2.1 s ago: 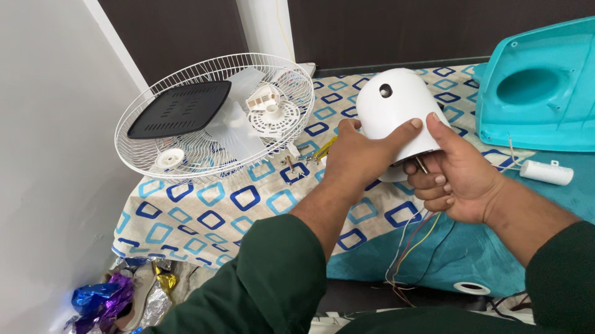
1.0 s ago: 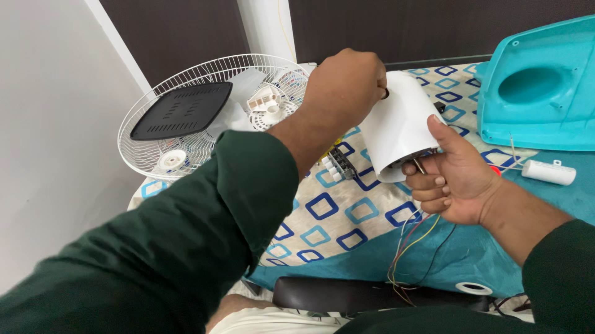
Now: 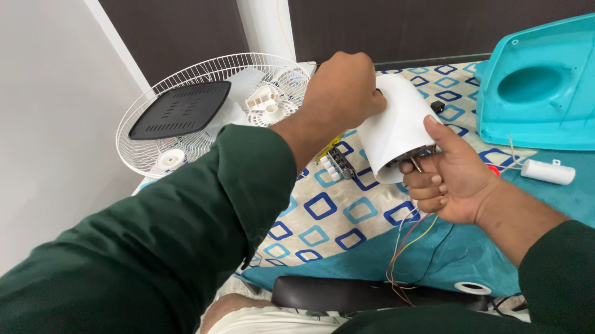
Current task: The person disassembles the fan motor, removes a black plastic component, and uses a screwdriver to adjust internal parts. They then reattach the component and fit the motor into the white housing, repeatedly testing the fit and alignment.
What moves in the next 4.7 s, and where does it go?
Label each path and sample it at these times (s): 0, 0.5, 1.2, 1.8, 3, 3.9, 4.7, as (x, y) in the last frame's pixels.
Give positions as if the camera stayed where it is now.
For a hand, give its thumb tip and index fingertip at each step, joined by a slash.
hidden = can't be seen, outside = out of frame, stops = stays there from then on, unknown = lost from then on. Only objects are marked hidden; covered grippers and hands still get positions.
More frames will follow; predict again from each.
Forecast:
small white oscillation knob: hidden (348, 83) (346, 112) (358, 99) (367, 99) (368, 96) (367, 92)
left hand: (374, 99)/(363, 94) (359, 82)/(358, 89) (331, 93)/(336, 90) (363, 100)/(354, 86) (370, 102)/(371, 81) (366, 99)/(367, 81) (375, 91)/(366, 81)

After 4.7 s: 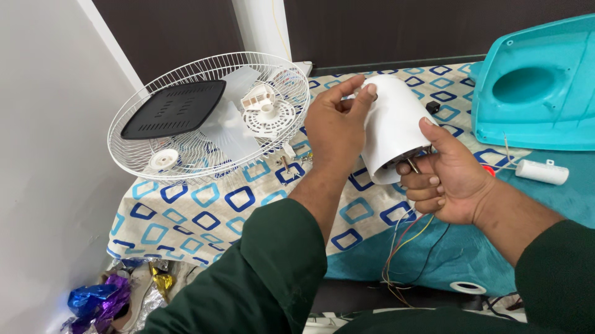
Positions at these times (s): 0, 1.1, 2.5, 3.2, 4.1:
fan motor in white plastic housing: (394, 124) (394, 125) (392, 129) (387, 133) (384, 135)
small white oscillation knob: (364, 91) (365, 92) (356, 100) (350, 103) (351, 105)
left hand: (372, 90)/(363, 81) (372, 93)/(361, 79) (354, 100)/(349, 80) (356, 102)/(341, 74) (352, 101)/(342, 95)
right hand: (424, 117)/(411, 168) (423, 117)/(411, 169) (412, 121)/(408, 171) (408, 121)/(408, 171) (406, 122)/(407, 173)

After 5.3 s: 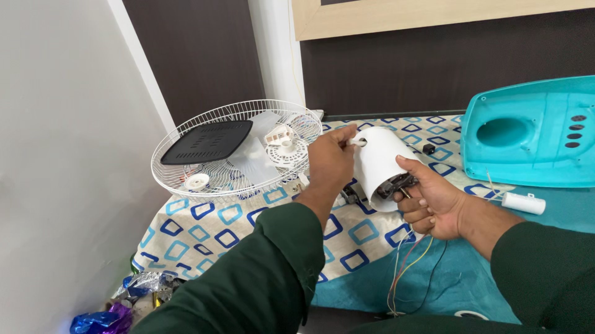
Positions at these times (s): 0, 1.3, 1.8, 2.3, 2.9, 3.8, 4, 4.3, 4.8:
small white oscillation knob: (355, 142) (355, 143) (355, 143) (352, 143) (342, 149) (343, 152) (343, 153) (340, 149) hidden
left hand: (357, 144)/(353, 123) (358, 145)/(351, 136) (362, 147)/(356, 121) (352, 140)/(350, 132) (345, 145)/(341, 145) (342, 147)/(339, 142) (330, 149)/(333, 152) (328, 150)/(339, 160) (343, 150)/(345, 153)
right hand: (399, 157)/(403, 196) (398, 157)/(401, 196) (399, 157)/(403, 195) (398, 157)/(400, 199) (393, 152)/(389, 201) (386, 168)/(388, 199) (390, 162)/(403, 201) (395, 166)/(405, 206) (404, 162)/(410, 203)

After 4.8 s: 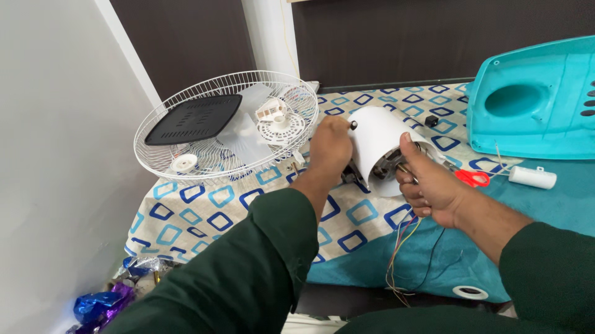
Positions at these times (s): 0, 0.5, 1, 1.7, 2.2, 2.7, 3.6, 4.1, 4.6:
left hand: (340, 122)/(342, 125) (350, 126)/(347, 128) (350, 125)/(340, 126) (349, 123)/(341, 125) (349, 125)/(343, 126) (344, 129)/(340, 131) (345, 130)/(339, 135) (313, 126)/(322, 119) (327, 125)/(325, 120)
right hand: (407, 134)/(413, 179) (393, 146)/(410, 182) (391, 145)/(404, 183) (365, 121)/(350, 105) (356, 127)/(349, 126) (352, 130)/(348, 130) stops

